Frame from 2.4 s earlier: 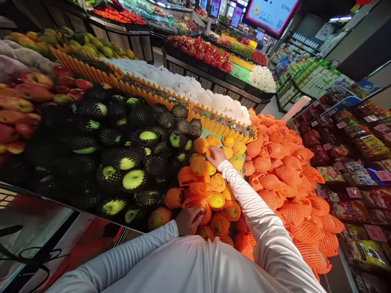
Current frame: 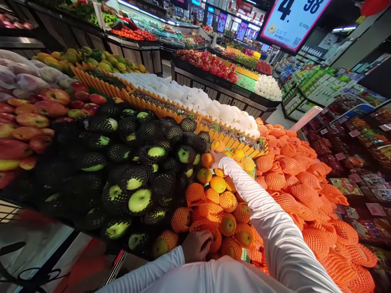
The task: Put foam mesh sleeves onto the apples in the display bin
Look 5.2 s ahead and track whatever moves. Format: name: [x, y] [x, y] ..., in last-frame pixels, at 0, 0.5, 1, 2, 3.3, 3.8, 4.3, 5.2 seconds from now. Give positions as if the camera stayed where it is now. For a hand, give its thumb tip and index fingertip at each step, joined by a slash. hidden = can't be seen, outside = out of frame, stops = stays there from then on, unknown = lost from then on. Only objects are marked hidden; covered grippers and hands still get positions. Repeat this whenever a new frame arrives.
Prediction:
yellow-orange round fruit: [204, 175] [204, 175] [203, 175] [227, 251] [233, 261] [233, 258] [230, 254] [229, 248]
orange foam mesh sleeve: hidden hidden [205, 216] [195, 253] [214, 271] outside [221, 264] [228, 248]
left hand: [209, 245]/[211, 245] [209, 245]/[211, 245] [211, 245]/[211, 245] [203, 232]/[204, 229] [217, 270]/[212, 259] outside/[201, 288] [221, 260]/[223, 245] [217, 244]/[227, 230]
right hand: [208, 166]/[210, 152] [208, 161]/[213, 153] [203, 179]/[207, 169] [224, 261]/[231, 238] outside/[228, 289] outside/[233, 290] [239, 266]/[233, 263] [240, 239]/[237, 239]

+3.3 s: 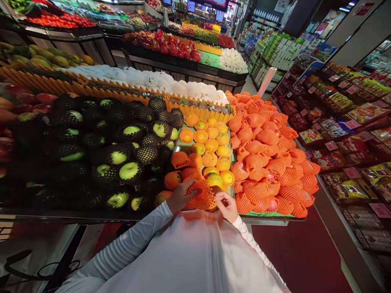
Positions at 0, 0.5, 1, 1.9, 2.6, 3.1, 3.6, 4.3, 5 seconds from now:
yellow-orange round fruit: [214, 183] [214, 182] [214, 184] [216, 187] [213, 193] [213, 192] [212, 192] [211, 191] [213, 185]
orange foam mesh sleeve: [203, 196] [202, 208] [210, 195] [216, 189] [213, 194] [213, 194] [212, 195] [210, 192] [212, 188]
left hand: [202, 189]/[200, 189] [198, 196]/[192, 201] [206, 187]/[207, 180] [205, 185]/[211, 176] [202, 196]/[203, 193] [201, 189]/[200, 191] [201, 191]/[201, 192] [200, 190]/[200, 193] [207, 196]/[207, 187]
right hand: [216, 199]/[214, 200] [218, 198]/[218, 200] [221, 189]/[219, 192] [223, 179]/[221, 181] [221, 182]/[220, 184] [219, 180]/[221, 187] [222, 199]/[223, 191] [216, 199]/[212, 201] [216, 190]/[217, 176]

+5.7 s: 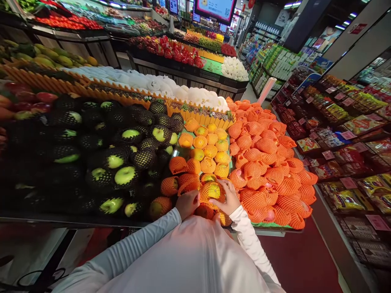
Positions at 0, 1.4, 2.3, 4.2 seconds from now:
yellow-orange round fruit: [211, 193] [184, 151] stops
orange foam mesh sleeve: [209, 196] [184, 152] stops
left hand: [196, 200]/[197, 201] [186, 159]/[186, 144] [204, 156]/[198, 147] [199, 180]/[227, 201]
right hand: [209, 200]/[216, 181] [224, 197]/[232, 183] [223, 201]/[228, 187] [210, 207]/[211, 198]

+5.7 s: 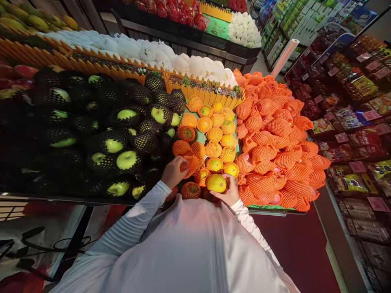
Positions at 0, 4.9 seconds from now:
orange foam mesh sleeve: [190, 166] [222, 183]
left hand: [188, 168]/[187, 165] [217, 190]/[218, 166]

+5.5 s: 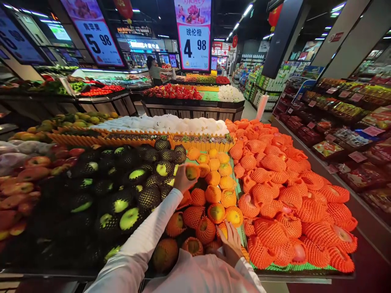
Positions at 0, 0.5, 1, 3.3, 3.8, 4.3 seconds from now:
orange foam mesh sleeve: [195, 175] [189, 170] [189, 170] hidden hidden hidden
left hand: [196, 178]/[190, 166] [205, 187]/[203, 173] [210, 182]/[207, 176] outside outside unknown

